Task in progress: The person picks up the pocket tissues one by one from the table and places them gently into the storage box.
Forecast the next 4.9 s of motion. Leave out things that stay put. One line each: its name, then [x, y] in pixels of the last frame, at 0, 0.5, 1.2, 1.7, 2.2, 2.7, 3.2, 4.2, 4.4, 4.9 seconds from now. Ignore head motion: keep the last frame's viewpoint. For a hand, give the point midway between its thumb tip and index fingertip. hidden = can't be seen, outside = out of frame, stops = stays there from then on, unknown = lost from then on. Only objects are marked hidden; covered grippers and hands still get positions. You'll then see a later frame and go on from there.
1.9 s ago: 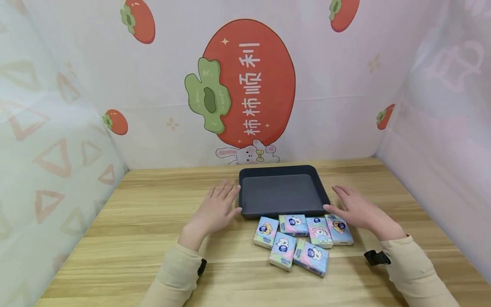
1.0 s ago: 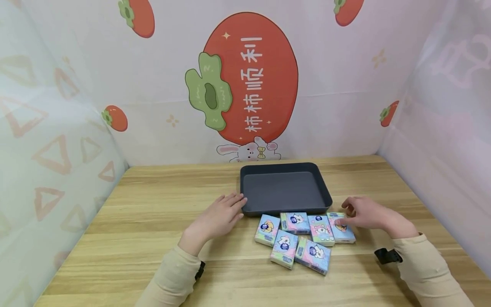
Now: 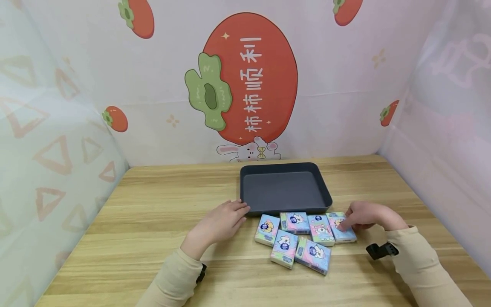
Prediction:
blue pocket tissue pack with orange cartoon: [342, 227] [342, 226] [343, 224] [345, 221] [346, 217] [348, 211] [352, 206] [345, 192] [340, 190] [330, 185]
right hand: [344, 228] [344, 227] [345, 229] [345, 224] [346, 219] [350, 212] [355, 206] [351, 188] [346, 186] [334, 181]

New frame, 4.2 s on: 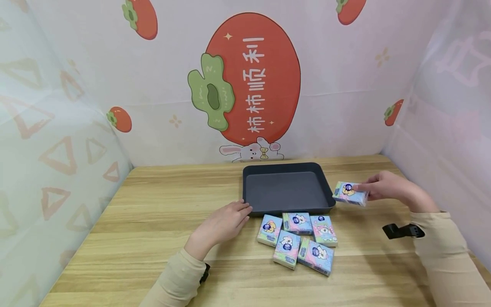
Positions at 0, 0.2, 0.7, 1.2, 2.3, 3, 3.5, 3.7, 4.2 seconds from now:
blue pocket tissue pack with orange cartoon: [350, 193] [345, 191] [334, 186] [325, 183] [306, 179] [297, 178] [288, 178] [284, 177] [277, 176]
right hand: [355, 189] [350, 187] [338, 182] [329, 180] [308, 177] [299, 175] [290, 175] [286, 174] [279, 172]

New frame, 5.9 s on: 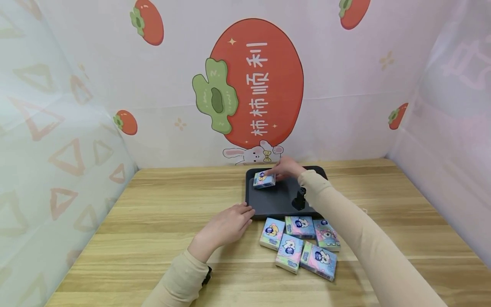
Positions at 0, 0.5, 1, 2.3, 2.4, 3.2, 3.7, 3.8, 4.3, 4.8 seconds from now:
right hand: [266, 174] [264, 175] [264, 175] [263, 179] [263, 179] [264, 180] [268, 178] [269, 177] [271, 178] [276, 181]

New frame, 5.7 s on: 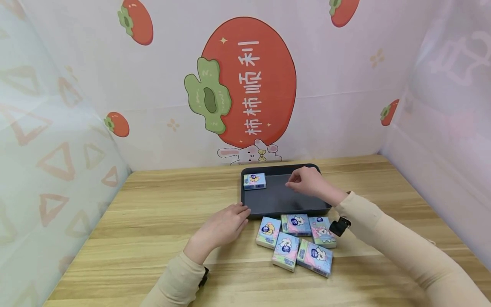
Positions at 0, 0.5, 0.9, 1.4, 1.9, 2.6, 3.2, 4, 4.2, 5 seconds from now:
right hand: [285, 187] [296, 194] [303, 200] [309, 209] [316, 217] [318, 228] [317, 230] [323, 232] stops

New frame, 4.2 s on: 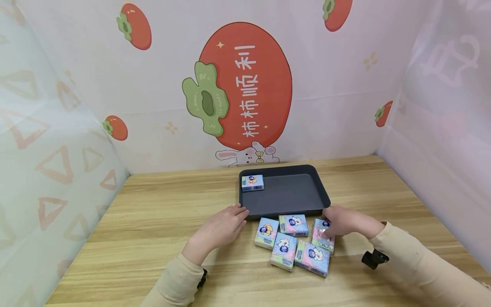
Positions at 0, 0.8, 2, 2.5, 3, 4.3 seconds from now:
blue and pink pocket tissue pack: [324, 235] [324, 234] [326, 226] [325, 219] [321, 209] [307, 189]
right hand: [321, 232] [323, 233] [327, 221] [328, 214] [324, 205] [311, 184]

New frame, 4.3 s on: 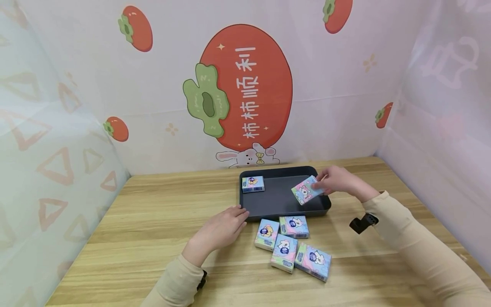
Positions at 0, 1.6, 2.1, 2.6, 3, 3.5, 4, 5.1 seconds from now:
blue and pink pocket tissue pack: [308, 190] [295, 181] [290, 180] [284, 179] [282, 179] [279, 178] [277, 178] [275, 179]
right hand: [312, 185] [299, 179] [294, 180] [288, 180] [285, 179] [283, 177] [280, 176] [278, 178]

